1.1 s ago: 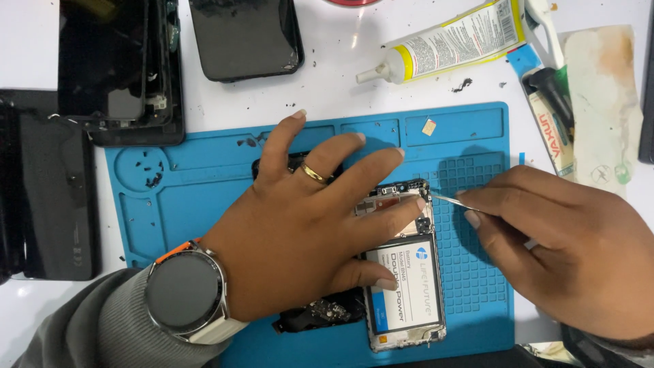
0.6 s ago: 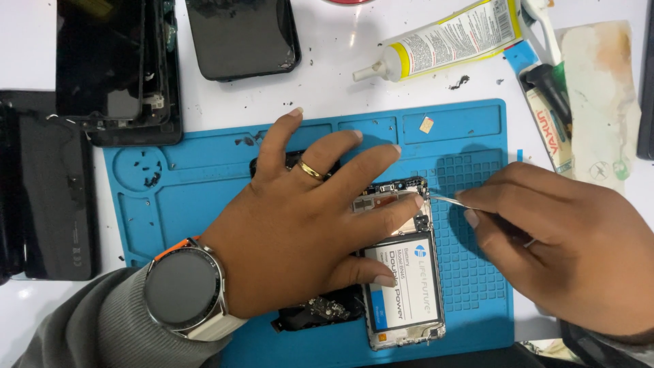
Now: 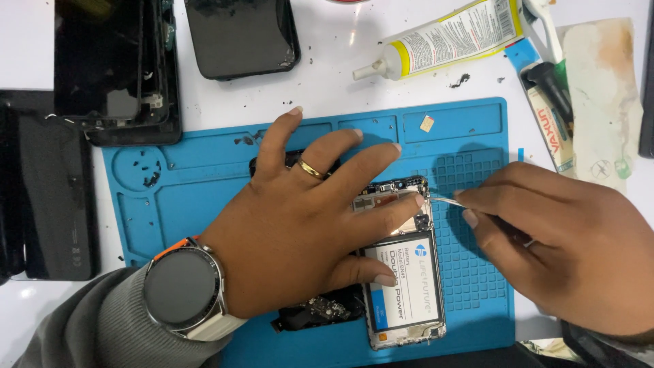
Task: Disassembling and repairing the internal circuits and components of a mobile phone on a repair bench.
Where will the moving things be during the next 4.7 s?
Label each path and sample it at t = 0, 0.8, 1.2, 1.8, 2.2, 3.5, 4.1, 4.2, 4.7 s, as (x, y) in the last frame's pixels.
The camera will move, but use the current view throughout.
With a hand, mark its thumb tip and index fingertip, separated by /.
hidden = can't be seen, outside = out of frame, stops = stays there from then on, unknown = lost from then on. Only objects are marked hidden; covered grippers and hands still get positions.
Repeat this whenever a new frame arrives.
curved metal tweezers: (462, 204) (460, 198) (459, 200) (457, 208) (487, 184) (437, 205) (377, 305) (385, 241) (356, 242)
phone motherboard with metal shields: hidden hidden hidden hidden (315, 203) (239, 106) (252, 114) stops
black oblong speaker module: hidden hidden hidden hidden (330, 273) (330, 273) (330, 273) (325, 260) (304, 237)
left hand: (399, 276)/(407, 205) (397, 282)/(404, 205) (394, 281)/(401, 208) (393, 285)/(403, 200) (302, 164)/(291, 165) (206, 92)/(220, 91) (215, 76)/(240, 101) (218, 76)/(240, 97) (221, 77)/(243, 92)
right hand: (477, 218)/(460, 203) (477, 220)/(459, 194) (480, 216)/(459, 197) (480, 221)/(456, 205) (491, 202)/(487, 169) (450, 234)/(435, 185) (381, 321)/(362, 308) (381, 299)/(364, 281) (387, 270)/(365, 248)

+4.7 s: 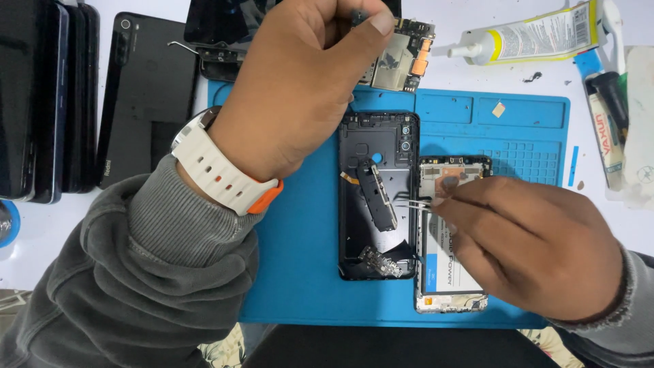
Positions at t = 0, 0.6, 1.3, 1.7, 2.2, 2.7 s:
curved metal tweezers: (427, 204) (420, 222) (422, 220) (425, 218) (428, 210) (428, 204)
black oblong speaker module: (376, 195) (358, 199) stops
tiny camera module with orange flex: (383, 210) (383, 210) (384, 202) (386, 201) (387, 191) (384, 187)
right hand: (453, 233)/(437, 210) (453, 257)/(433, 234) (443, 254)/(431, 239) (447, 251)/(437, 236) (456, 242)/(438, 227) (454, 233)/(439, 219)

